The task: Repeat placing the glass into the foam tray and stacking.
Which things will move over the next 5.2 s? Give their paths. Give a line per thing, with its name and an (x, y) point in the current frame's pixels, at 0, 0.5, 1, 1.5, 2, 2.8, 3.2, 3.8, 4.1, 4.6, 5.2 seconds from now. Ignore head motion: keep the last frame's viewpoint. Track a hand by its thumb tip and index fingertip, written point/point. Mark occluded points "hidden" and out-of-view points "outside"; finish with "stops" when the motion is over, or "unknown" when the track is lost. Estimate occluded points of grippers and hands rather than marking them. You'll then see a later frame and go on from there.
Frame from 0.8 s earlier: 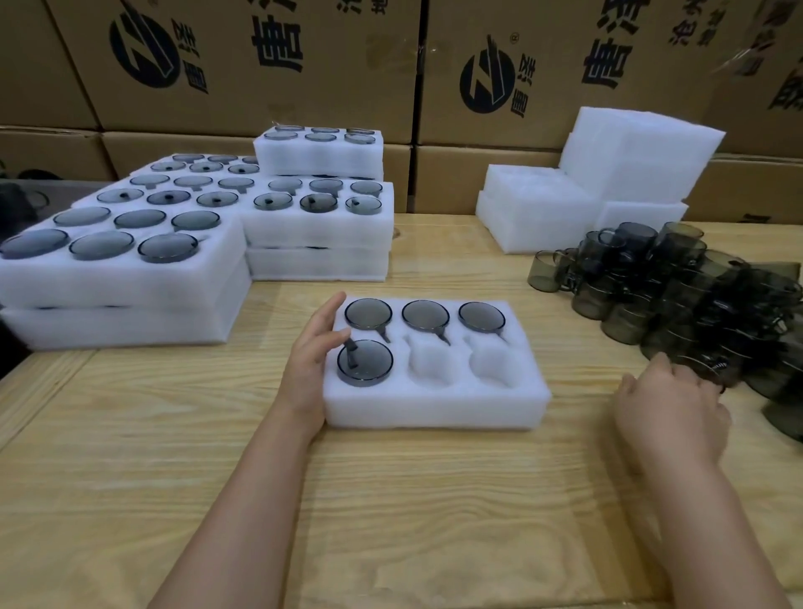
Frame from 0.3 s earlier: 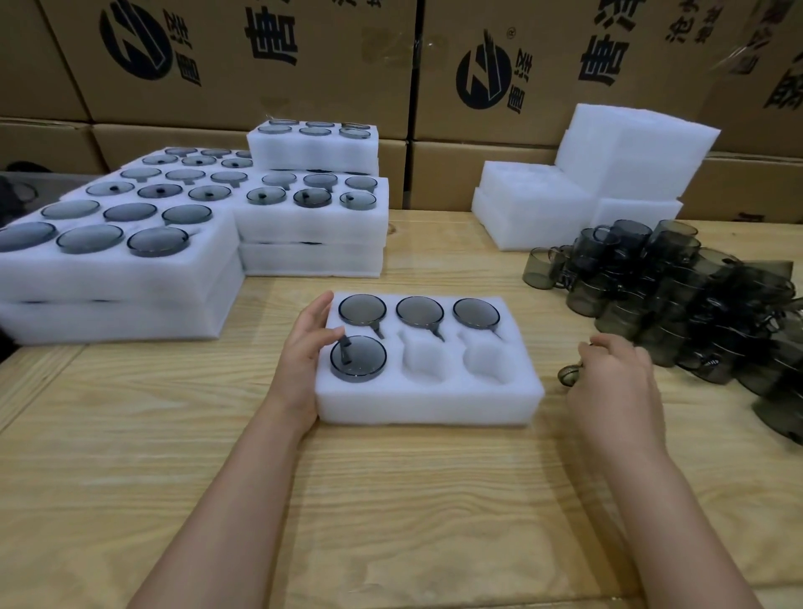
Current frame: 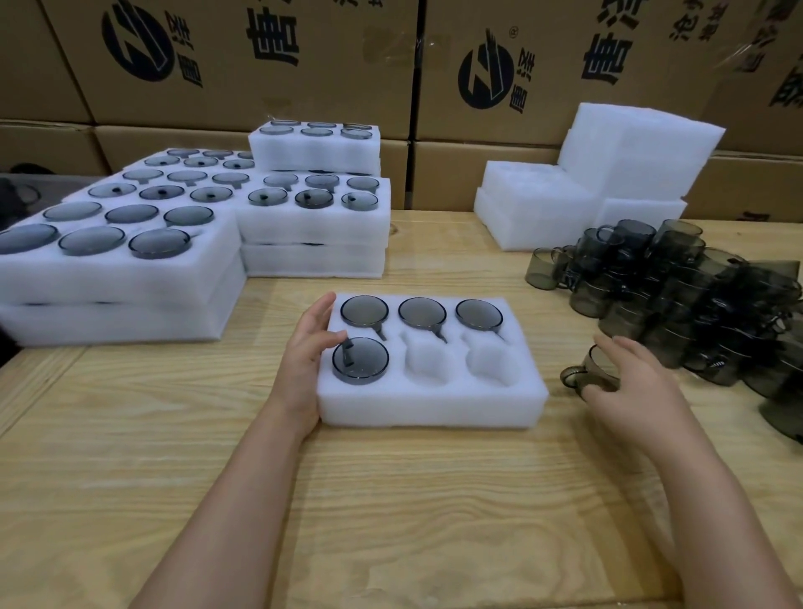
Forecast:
smoky glass cup with handle: (601, 372) (554, 336) (429, 340) (429, 347) hidden hidden hidden hidden hidden (425, 344) (425, 344)
smoky glass cup with handle: (679, 293) (679, 293) (679, 293) (679, 293) (679, 293) (679, 293) (686, 287) (587, 295) (513, 325) (503, 324) (493, 333)
left hand: (344, 337)/(341, 292) (342, 354)/(345, 295) (348, 355)/(357, 300) (349, 312)/(355, 280) (459, 312)/(467, 299) (453, 343)/(426, 352) (445, 338)/(425, 346) (446, 338)/(428, 343) (459, 343)/(467, 313) (464, 364)/(484, 339) (459, 362)/(462, 355)
right hand: (589, 388)/(593, 335) (525, 331)/(565, 301) (393, 338)/(441, 314) (393, 348)/(444, 324) (398, 361)/(401, 295) (558, 263)/(572, 243) (652, 282)/(697, 275) (595, 304)/(594, 303) (518, 334)/(530, 340) (501, 347)/(516, 326) (480, 349)/(495, 318)

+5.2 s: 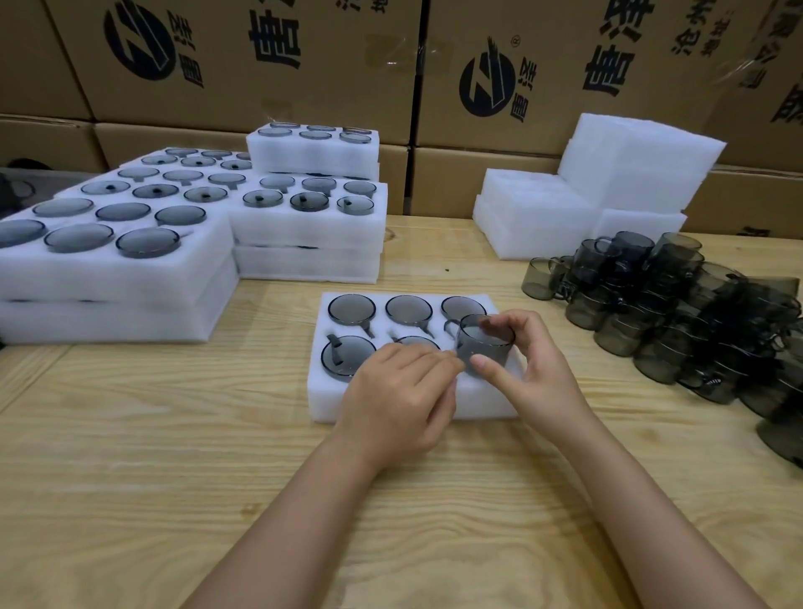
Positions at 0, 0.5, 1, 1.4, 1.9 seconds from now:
white six-slot foam tray: (418, 358) (419, 358) (419, 358) (414, 356) (356, 336)
left hand: (448, 373)/(452, 365) (515, 294)/(497, 265) (483, 328)/(475, 302) (314, 329)/(291, 317) (286, 334)/(261, 334)
right hand: (471, 359)/(487, 328) (468, 325)/(463, 288) (440, 359)/(442, 299) (517, 342)/(523, 336) (399, 370)/(446, 322)

